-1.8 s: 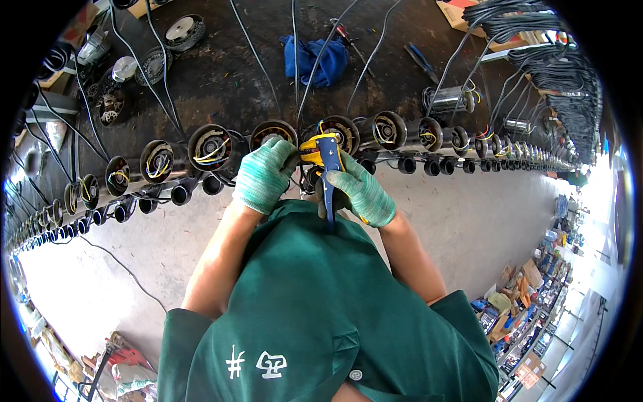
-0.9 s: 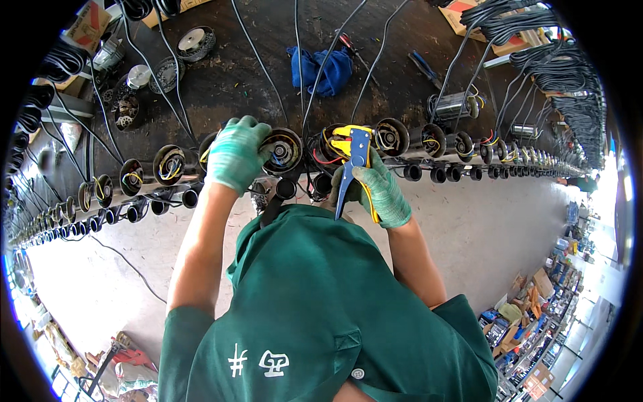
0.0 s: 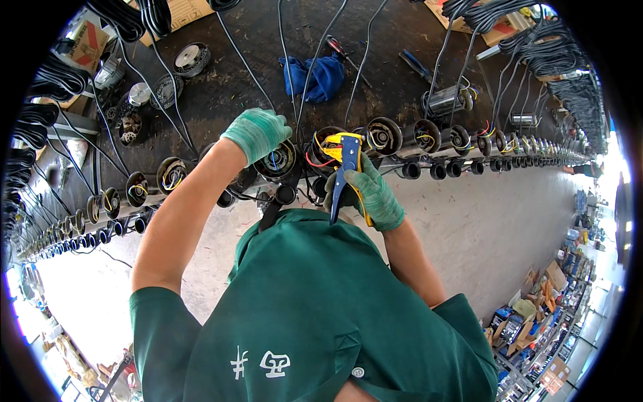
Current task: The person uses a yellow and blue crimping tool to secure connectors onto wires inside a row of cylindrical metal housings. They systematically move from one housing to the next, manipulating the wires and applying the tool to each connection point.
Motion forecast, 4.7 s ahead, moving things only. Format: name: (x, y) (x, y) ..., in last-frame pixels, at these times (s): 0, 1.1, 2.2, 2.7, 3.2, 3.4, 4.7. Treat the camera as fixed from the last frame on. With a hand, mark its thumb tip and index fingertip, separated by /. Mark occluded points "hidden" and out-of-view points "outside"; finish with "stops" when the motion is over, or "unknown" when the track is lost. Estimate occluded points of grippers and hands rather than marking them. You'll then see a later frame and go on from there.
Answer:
yellow and blue crimping tool: (350, 166) (345, 170) (327, 155) (322, 132) (356, 145) (352, 155) (317, 150)
left hand: (273, 139)/(278, 135) (285, 159)/(297, 149) (297, 150)/(296, 142) (295, 141)/(292, 133) (249, 134)/(255, 123) (252, 164)/(264, 153) (299, 158)/(296, 154)
right hand: (348, 172)/(341, 154) (343, 176)/(335, 155) (321, 162)/(314, 138) (319, 136)/(308, 120) (353, 157)/(343, 129) (350, 167)/(341, 143) (308, 165)/(305, 136)

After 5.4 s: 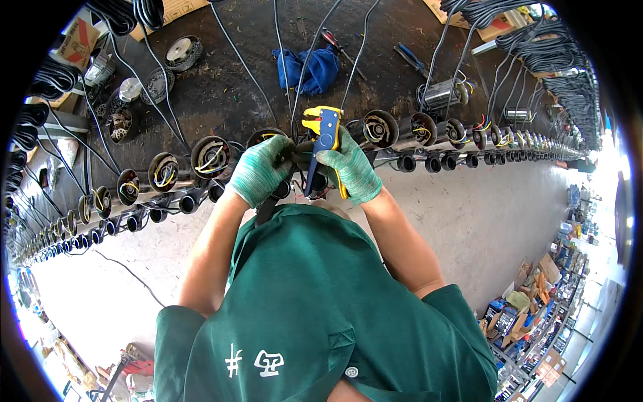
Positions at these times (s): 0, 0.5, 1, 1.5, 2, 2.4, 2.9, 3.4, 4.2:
yellow and blue crimping tool: (327, 141) (338, 156) (324, 161) (322, 154) (387, 138) (386, 151) (384, 166) (381, 170) (404, 170)
yellow wire: hidden hidden hidden hidden (326, 147) (326, 147) (345, 145) (348, 152) hidden
left hand: (289, 162)/(290, 144) (291, 153)/(289, 145) (289, 157)/(288, 148) (290, 158)/(287, 149) (290, 145)/(288, 135) (310, 133)/(301, 128) (341, 151)/(339, 143) (339, 159)/(340, 148) (340, 151)/(346, 140)
right hand: (319, 158)/(311, 120) (333, 166)/(328, 134) (321, 174)/(316, 150) (320, 160)/(309, 135) (383, 148)/(373, 124) (384, 161)/(373, 138) (380, 178)/(377, 151) (380, 184)/(367, 157) (401, 186)/(391, 156)

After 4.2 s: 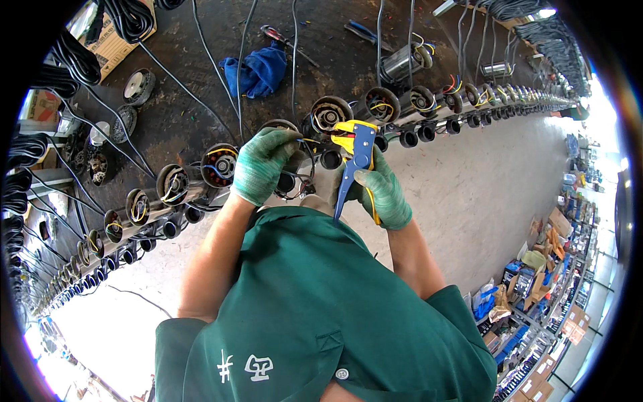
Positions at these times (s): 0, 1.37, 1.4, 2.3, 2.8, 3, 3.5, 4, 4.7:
yellow and blue crimping tool: (361, 156) (342, 162) (342, 162) (360, 158) (362, 160) (359, 162) (345, 166) (337, 166) (375, 161)
red wire: (270, 164) (270, 164) (270, 164) (270, 164) (273, 165) (282, 161) (305, 150) (307, 153) (314, 170)
left hand: (293, 149)/(298, 137) (303, 161)/(305, 154) (303, 160)/(305, 155) (256, 175)/(252, 159) (262, 173)/(257, 164) (287, 163)/(284, 152) (298, 160)/(301, 148) (299, 161)/(301, 149) (301, 153)/(299, 137)
right hand: (358, 174)/(346, 143) (341, 173)/(330, 152) (341, 173)/(330, 153) (359, 170)/(347, 143) (361, 174)/(350, 145) (358, 174)/(347, 146) (345, 179)/(333, 156) (338, 176)/(322, 154) (378, 168)/(361, 148)

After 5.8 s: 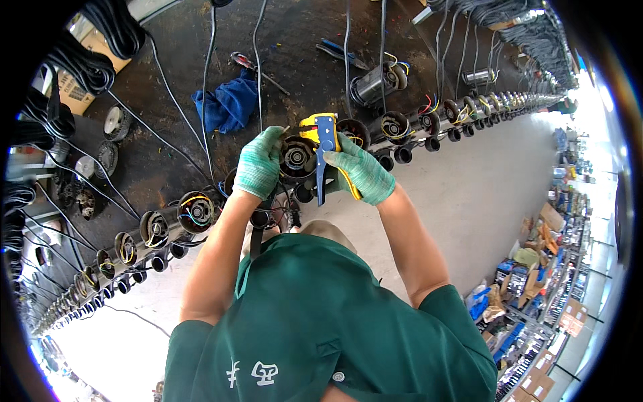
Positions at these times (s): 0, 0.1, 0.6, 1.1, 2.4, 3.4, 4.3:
yellow and blue crimping tool: (328, 147) (324, 144) (313, 128) (327, 97) (326, 129) (324, 107) (348, 130)
left hand: (278, 143)/(283, 133) (280, 144)/(286, 131) (278, 139)/(276, 131) (264, 142)/(261, 136) (272, 141)/(272, 133) (273, 138)/(269, 131) (270, 170)/(272, 159)
right hand: (325, 158)/(315, 135) (323, 155)/(310, 136) (313, 133)/(298, 125) (326, 102)/(306, 93) (325, 138)/(309, 117) (324, 108)/(305, 101) (350, 129)/(330, 121)

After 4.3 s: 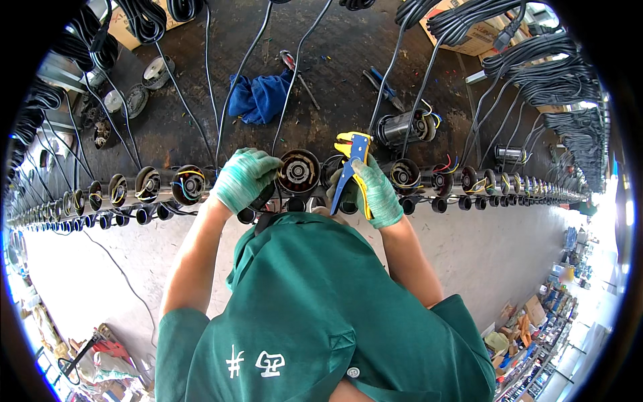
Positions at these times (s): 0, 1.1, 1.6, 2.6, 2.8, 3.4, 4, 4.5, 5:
yellow and blue crimping tool: (357, 163) (301, 122) (308, 110) (327, 151) (327, 146) (417, 149) (413, 178) (406, 200) (393, 208)
yellow wire: hidden hidden hidden hidden hidden (355, 173) (363, 179) (377, 185) (379, 187)
left hand: (272, 174)/(277, 164) (294, 154)/(290, 145) (293, 145)/(293, 139) (295, 148)/(293, 142) (293, 146)/(292, 141) (311, 165)/(314, 140) (355, 180)/(358, 169) (366, 189)/(368, 178) (365, 188)/(370, 178)
right hand: (358, 162)/(344, 148) (299, 147)/(299, 108) (303, 133)/(301, 99) (319, 158)/(310, 139) (320, 155)/(312, 141) (415, 149)/(405, 133) (412, 181)/(404, 163) (402, 212)/(399, 184) (390, 214)/(387, 194)

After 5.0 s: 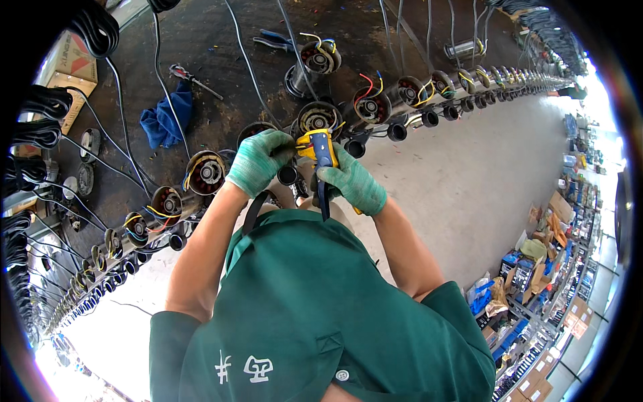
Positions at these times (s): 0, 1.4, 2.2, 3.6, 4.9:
yellow and blue crimping tool: (325, 162) (353, 173) (352, 131) (356, 137) (298, 182)
yellow wire: (299, 147) (267, 143) (267, 143) (265, 155) (265, 138)
left hand: (288, 154)/(290, 141) (240, 149)/(246, 133) (243, 154)/(237, 146) (248, 165)/(249, 153) (260, 169)/(261, 161)
right hand: (320, 170)/(316, 149) (345, 179)/(342, 155) (351, 141)/(333, 119) (356, 149)/(337, 125) (290, 193)/(291, 164)

